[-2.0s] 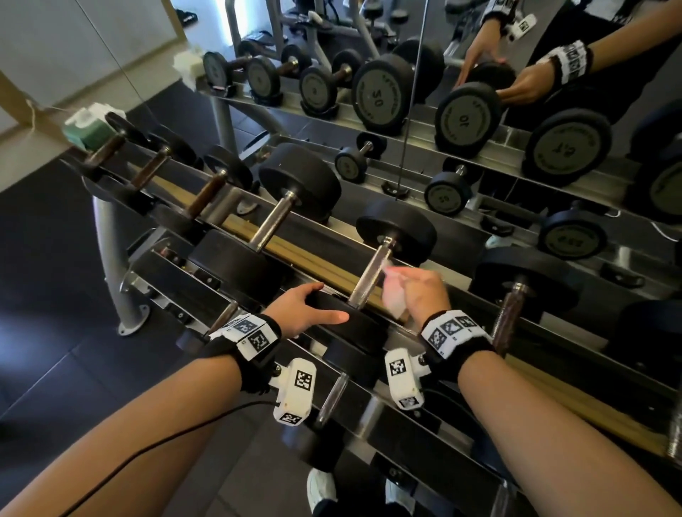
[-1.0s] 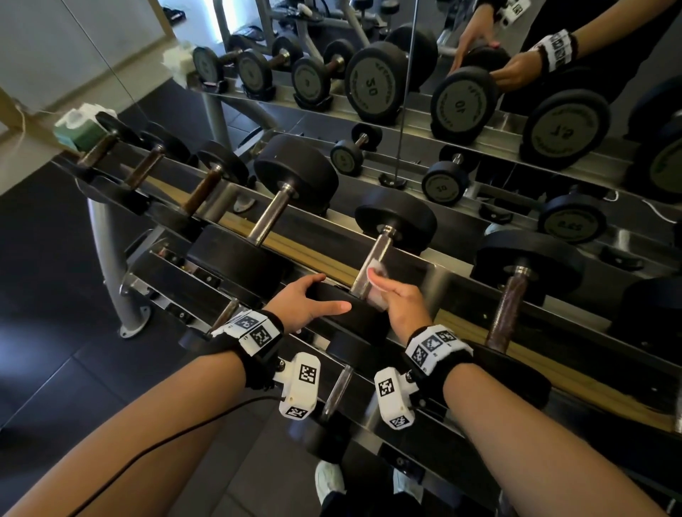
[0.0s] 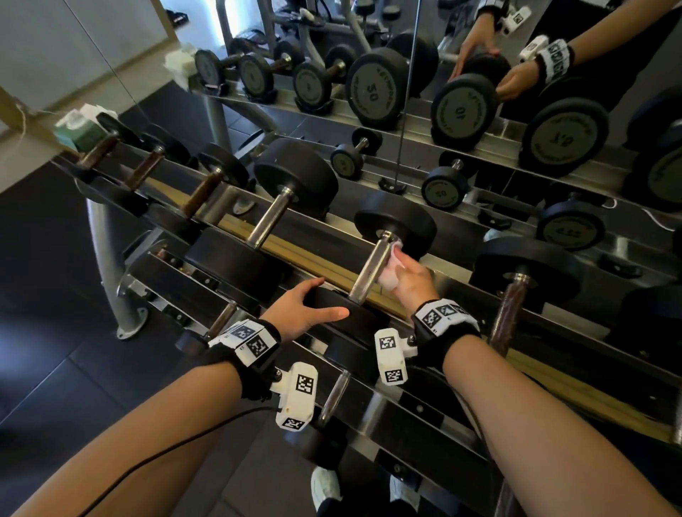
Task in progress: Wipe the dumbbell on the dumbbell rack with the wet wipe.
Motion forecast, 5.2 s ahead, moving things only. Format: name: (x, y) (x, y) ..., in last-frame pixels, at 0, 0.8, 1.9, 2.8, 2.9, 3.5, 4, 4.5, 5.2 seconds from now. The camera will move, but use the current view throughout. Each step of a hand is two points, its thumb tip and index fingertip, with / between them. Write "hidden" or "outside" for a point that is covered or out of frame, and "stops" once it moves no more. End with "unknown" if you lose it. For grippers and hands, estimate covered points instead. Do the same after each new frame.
white wet wipe: (390, 269) (379, 291) (380, 287) (355, 266) (341, 257) (359, 258) (350, 257) (344, 271) (342, 269)
left hand: (345, 314)/(325, 278) (344, 314)/(324, 279) (349, 286)/(339, 252) (343, 253)/(341, 258) (332, 240)/(334, 246) (367, 246)/(379, 246) (353, 245)/(365, 249) (349, 266)/(356, 277) (350, 263)/(358, 274)
right hand: (387, 257)/(381, 257) (387, 298)/(370, 279) (397, 280)/(390, 274) (380, 282)/(385, 267) (380, 296)/(381, 282) (369, 314)/(363, 304) stops

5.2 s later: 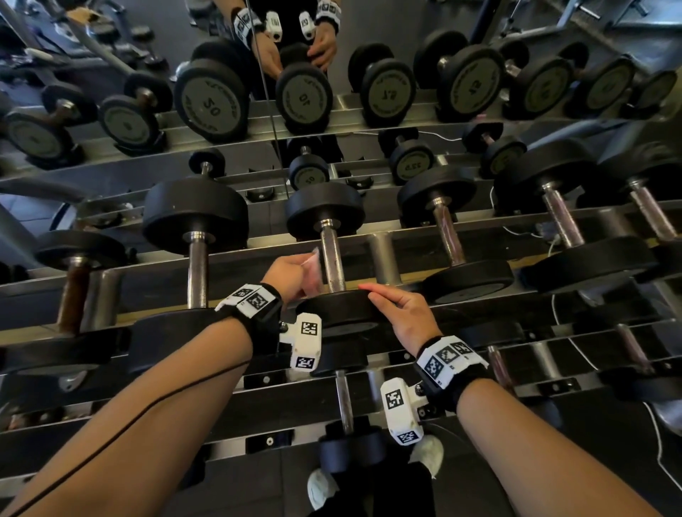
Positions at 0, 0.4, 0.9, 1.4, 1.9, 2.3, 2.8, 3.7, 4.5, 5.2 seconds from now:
white wet wipe: (312, 273) (313, 277) (318, 282) (325, 258) (322, 250) (326, 280) (354, 260) (440, 217) (437, 210) (453, 240)
left hand: (317, 263)/(330, 268) (302, 276)/(314, 266) (319, 281)/(335, 275) (329, 263)/(339, 262) (326, 248)/(337, 248) (329, 283)/(339, 288) (340, 259)/(359, 247) (446, 227)/(451, 222) (440, 221)/(444, 211) (445, 251)/(462, 245)
right hand: (370, 295)/(360, 285) (370, 295)/(359, 285) (369, 295)/(360, 286) (370, 296)/(359, 287) (369, 295)/(360, 285) (368, 296)/(358, 287) (436, 258)/(422, 253) (491, 270)/(493, 261) stops

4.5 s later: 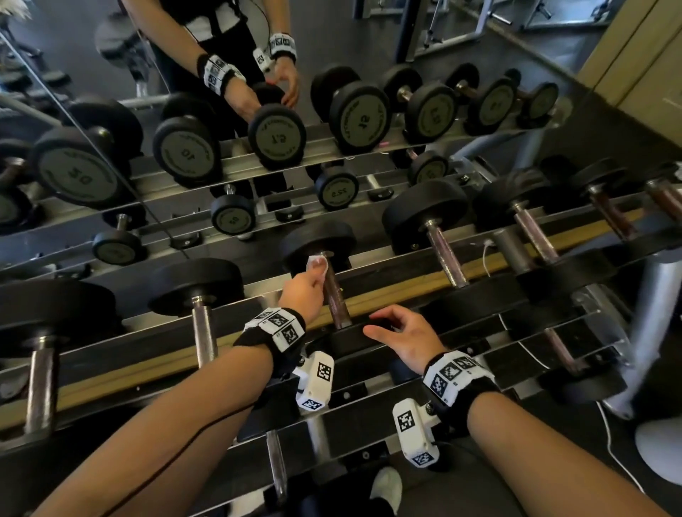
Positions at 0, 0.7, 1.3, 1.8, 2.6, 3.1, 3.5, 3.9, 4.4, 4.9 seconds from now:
white wet wipe: (317, 267) (331, 301) (328, 252) (346, 297) (336, 269) (341, 284) (340, 273) (349, 258) (341, 290) (348, 299)
left hand: (319, 279)/(326, 266) (322, 315)/(342, 303) (316, 248)/(333, 247) (344, 311)/(357, 307) (330, 287)/(347, 276) (325, 293)/(358, 282) (332, 255)/(347, 246) (340, 256)/(350, 247) (335, 298)/(355, 291) (333, 302)/(355, 305)

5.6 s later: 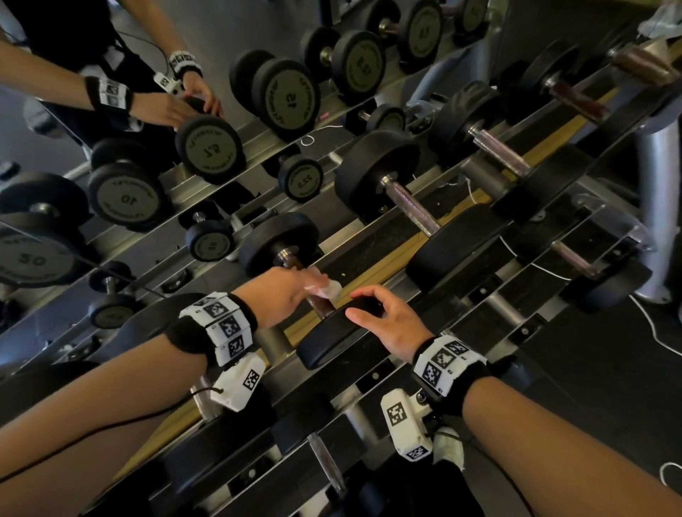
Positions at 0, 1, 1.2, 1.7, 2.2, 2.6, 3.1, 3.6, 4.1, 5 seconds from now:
white wet wipe: (326, 288) (283, 295) (282, 283) (299, 308) (307, 315) (300, 292) (269, 298) (291, 310) (293, 312) (286, 287)
left hand: (304, 292)/(331, 278) (273, 290)/(276, 279) (285, 278)/(288, 264) (302, 313)/(301, 286) (295, 321)/(297, 293) (313, 307)/(313, 285) (274, 299)/(284, 293) (281, 304)/(287, 291) (287, 307)/(295, 298) (281, 289)/(287, 274)
right hand: (348, 314)/(350, 298) (343, 314)/(335, 306) stops

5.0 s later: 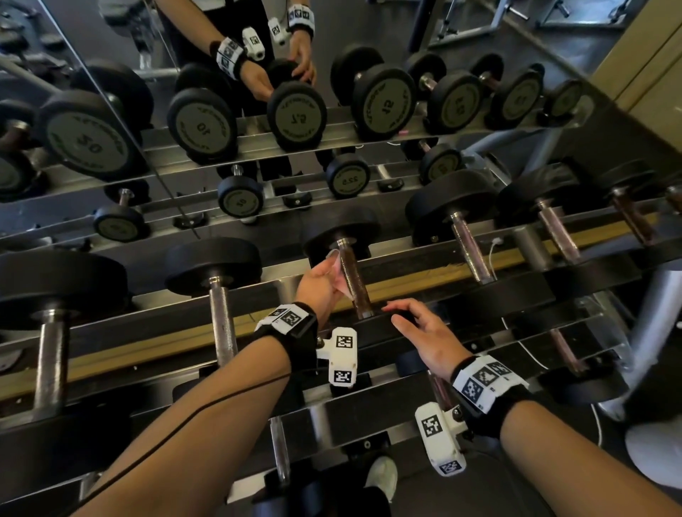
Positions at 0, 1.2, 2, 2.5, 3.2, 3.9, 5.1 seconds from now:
white wet wipe: (338, 273) (337, 265) (334, 293) (340, 285) (343, 290) (343, 297) (355, 292)
left hand: (335, 273)/(342, 262) (341, 265)/(346, 263) (326, 275)/(333, 269) (334, 278)/(345, 261) (339, 282)/(344, 272) (338, 290)/(343, 276) (342, 285)/(349, 276)

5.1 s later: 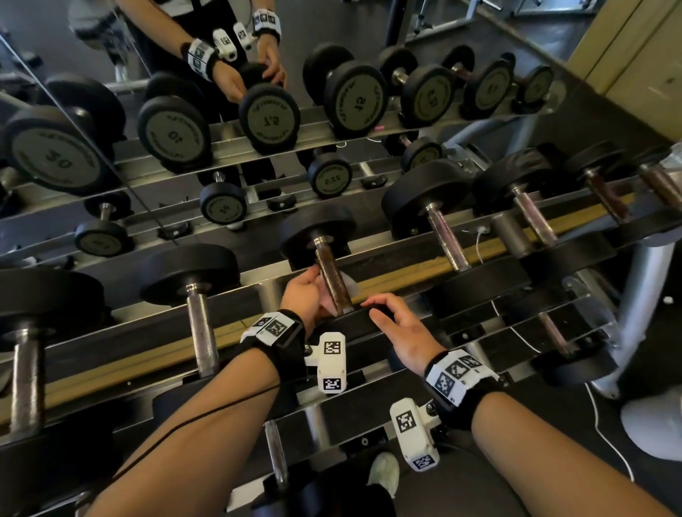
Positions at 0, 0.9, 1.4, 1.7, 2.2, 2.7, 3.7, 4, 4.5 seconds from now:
white wet wipe: (335, 290) (327, 274) (314, 267) (315, 258) (321, 264) (336, 252) (434, 257) (495, 207) (512, 206)
left hand: (320, 284)/(328, 274) (329, 273)/(347, 268) (299, 254)/(309, 229) (298, 260)/(303, 222) (313, 262)/(314, 232) (304, 228)/(310, 219) (387, 223)/(396, 233) (438, 173)/(423, 153) (512, 202)/(504, 198)
right hand: (370, 314)/(363, 307) (369, 313)/(362, 307) (363, 303)/(360, 280) (334, 294)/(344, 252) (338, 252)/(337, 253) (348, 227)/(358, 213) (443, 222)/(447, 216) (505, 179)/(508, 178) (521, 167)/(515, 145)

